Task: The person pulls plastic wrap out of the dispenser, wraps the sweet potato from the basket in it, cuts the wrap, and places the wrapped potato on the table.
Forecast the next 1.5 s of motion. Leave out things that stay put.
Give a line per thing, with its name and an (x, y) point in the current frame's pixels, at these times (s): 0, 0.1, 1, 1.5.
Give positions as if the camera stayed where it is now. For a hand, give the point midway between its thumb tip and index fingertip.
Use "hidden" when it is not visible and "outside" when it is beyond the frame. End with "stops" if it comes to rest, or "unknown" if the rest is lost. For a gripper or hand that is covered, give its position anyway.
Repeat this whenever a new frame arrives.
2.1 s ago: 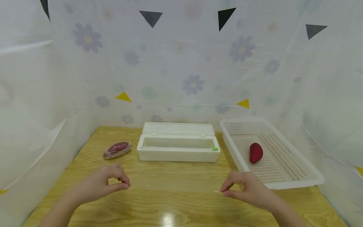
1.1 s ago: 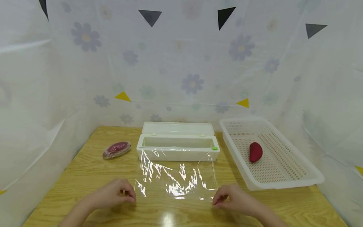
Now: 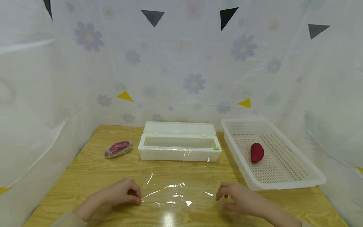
right hand: (221, 204) (222, 201) (244, 157) (250, 140)

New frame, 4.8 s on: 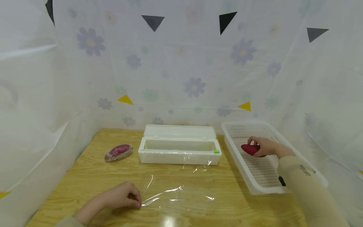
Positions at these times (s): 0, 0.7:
purple-red sweet potato: (252, 150) (255, 139)
right hand: (252, 150) (255, 140)

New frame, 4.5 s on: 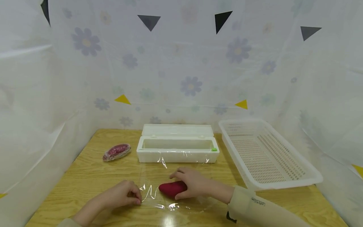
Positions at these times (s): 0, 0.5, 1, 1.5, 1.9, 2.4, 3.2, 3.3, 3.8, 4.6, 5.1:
clear plastic wrap sheet: (177, 182) (177, 181) (176, 181) (176, 179) (176, 177) (176, 175) (176, 175) (176, 175) (176, 175) (176, 172) (176, 171)
left hand: (142, 204) (142, 203) (142, 202) (142, 200) (141, 191) (143, 184) (144, 184) (144, 184) (143, 183) (159, 180) (175, 189)
right hand: (174, 188) (199, 194) (212, 204) (213, 197) (212, 187) (211, 183) (199, 175) (192, 177) (181, 182) (181, 178) (181, 177)

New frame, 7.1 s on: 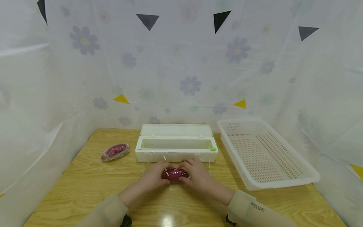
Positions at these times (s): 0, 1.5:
purple-red sweet potato: (175, 174) (174, 165)
left hand: (173, 175) (173, 165)
right hand: (180, 174) (181, 165)

